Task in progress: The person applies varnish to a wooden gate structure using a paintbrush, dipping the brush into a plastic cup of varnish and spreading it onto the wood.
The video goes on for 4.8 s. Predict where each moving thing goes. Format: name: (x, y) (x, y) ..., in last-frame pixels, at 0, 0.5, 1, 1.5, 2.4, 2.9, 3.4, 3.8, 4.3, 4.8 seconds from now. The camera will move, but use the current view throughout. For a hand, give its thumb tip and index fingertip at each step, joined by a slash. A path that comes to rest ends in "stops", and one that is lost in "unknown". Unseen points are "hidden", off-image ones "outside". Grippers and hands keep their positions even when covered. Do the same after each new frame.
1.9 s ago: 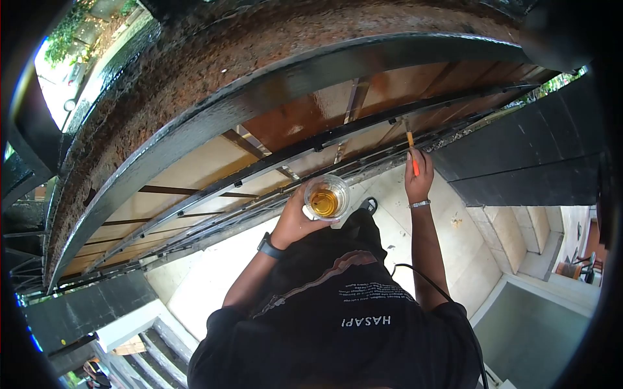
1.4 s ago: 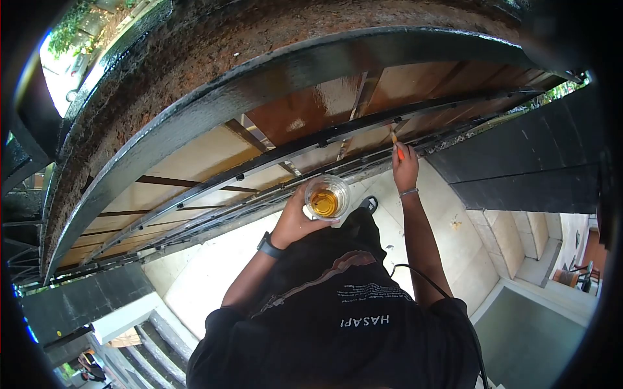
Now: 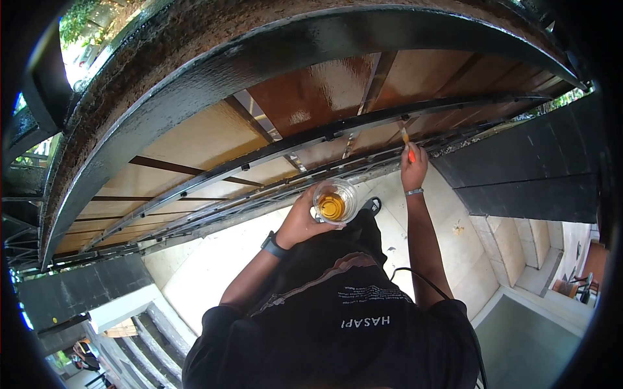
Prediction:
clear plastic cup of varnish: (334, 202) (325, 202) (331, 210) (351, 212) (325, 239) (334, 237) (336, 240) (353, 232) (380, 224) (410, 198)
paintbrush with orange-tipped handle: (407, 141) (420, 144) (392, 149) (406, 143) (391, 152) (403, 140) (416, 132) (412, 144) (440, 142) (447, 140)
left hand: (340, 227)/(329, 181) (334, 226)/(319, 181) (343, 231)/(319, 191) (366, 230)/(336, 197) (343, 248)/(309, 229) (352, 248)/(317, 229) (357, 251)/(322, 230) (371, 245)/(340, 218) (397, 241)/(366, 204) (425, 222)/(393, 173)
right hand: (407, 149)/(410, 142) (416, 150)/(419, 144) (392, 149)/(394, 144) (407, 149)/(407, 143) (391, 152)/(391, 147) (403, 141)/(404, 136) (417, 136)/(417, 129) (418, 144)/(415, 139) (450, 149)/(445, 143) (454, 149)/(448, 143)

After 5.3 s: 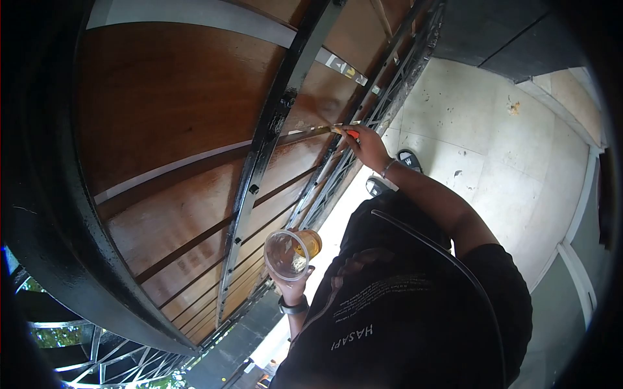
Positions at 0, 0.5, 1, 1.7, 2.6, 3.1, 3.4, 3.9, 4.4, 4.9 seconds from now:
clear plastic cup of varnish: (296, 257) (300, 256) (305, 269) (311, 270) (317, 262) (327, 280) (344, 303) (413, 326) (458, 309) (536, 221)
paintbrush with orange-tipped handle: (338, 130) (337, 134) (337, 168) (327, 136) (330, 137) (328, 140) (319, 148) (389, 205) (495, 341) (586, 221)
right hand: (347, 135)/(344, 128) (361, 131)/(351, 128) (362, 184)/(350, 183) (349, 135)/(340, 132) (348, 135)/(338, 132) (337, 142)/(336, 137) (343, 148)/(331, 143) (397, 194)/(394, 193) (513, 331)/(503, 334) (595, 199)/(596, 201)

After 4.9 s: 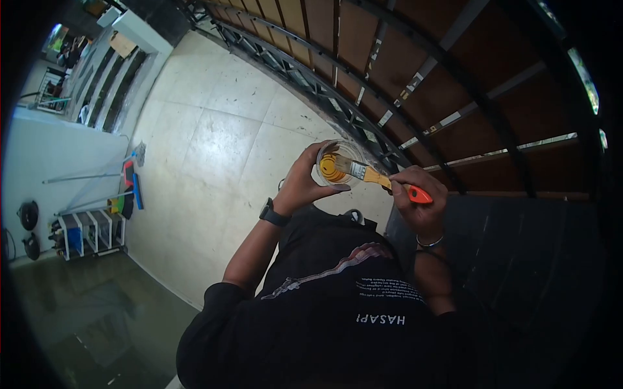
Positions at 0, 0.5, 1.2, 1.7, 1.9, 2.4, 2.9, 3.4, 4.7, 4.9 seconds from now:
clear plastic cup of varnish: (339, 164) (349, 182) (298, 136) (244, 96) (248, 78) (281, 21) (328, 4) (328, 17) (315, 29) (311, 30)
paintbrush with orange-tipped handle: (376, 177) (379, 191) (322, 146) (247, 95) (251, 70) (313, 17) (385, 17) (396, 16) outside outside
left hand: (345, 189)/(333, 141) (357, 205)/(347, 160) (305, 159)/(292, 115) (248, 115)/(243, 78) (250, 97)/(249, 63) (283, 37)/(286, 11) (322, 15)/outside (318, 29)/(337, 10) (306, 41)/(325, 22) (302, 42)/(321, 23)
right hand: (394, 183)/(396, 177) (394, 192)/(396, 188) (345, 157)/(340, 149) (262, 110)/(252, 100) (263, 81)/(259, 71) (333, 17)/(332, 19) (395, 30)/(394, 31) (398, 31)/(401, 31) (382, 0)/outside outside

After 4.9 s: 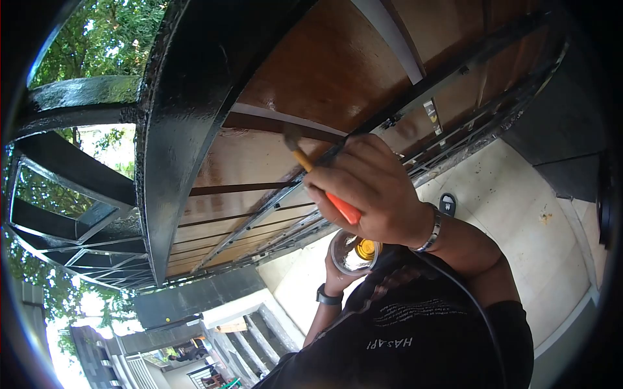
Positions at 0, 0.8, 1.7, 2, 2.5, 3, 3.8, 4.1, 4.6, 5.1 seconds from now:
clear plastic cup of varnish: (356, 251) (360, 250) (357, 253) (354, 257) (359, 275) (377, 340) (427, 373) (477, 376) (531, 369) (550, 358)
paintbrush with orange-tipped handle: (313, 171) (352, 161) (279, 188) (302, 193) (298, 201) (306, 214) outside outside hidden hidden
left hand: (373, 271)/(344, 230) (376, 274)/(351, 231) (373, 277)/(348, 232) (371, 279)/(346, 238) (375, 293)/(347, 259) (396, 349)/(363, 328) (444, 374)/(412, 369) (489, 373)/(465, 377) (535, 368)/(526, 370) (552, 358)/(548, 357)
right hand: (317, 192)/(312, 174) (352, 171)/(357, 160) (313, 223)/(302, 221) (335, 217)/(323, 213) (330, 213)/(319, 213) (341, 221)/(326, 224) outside outside unknown

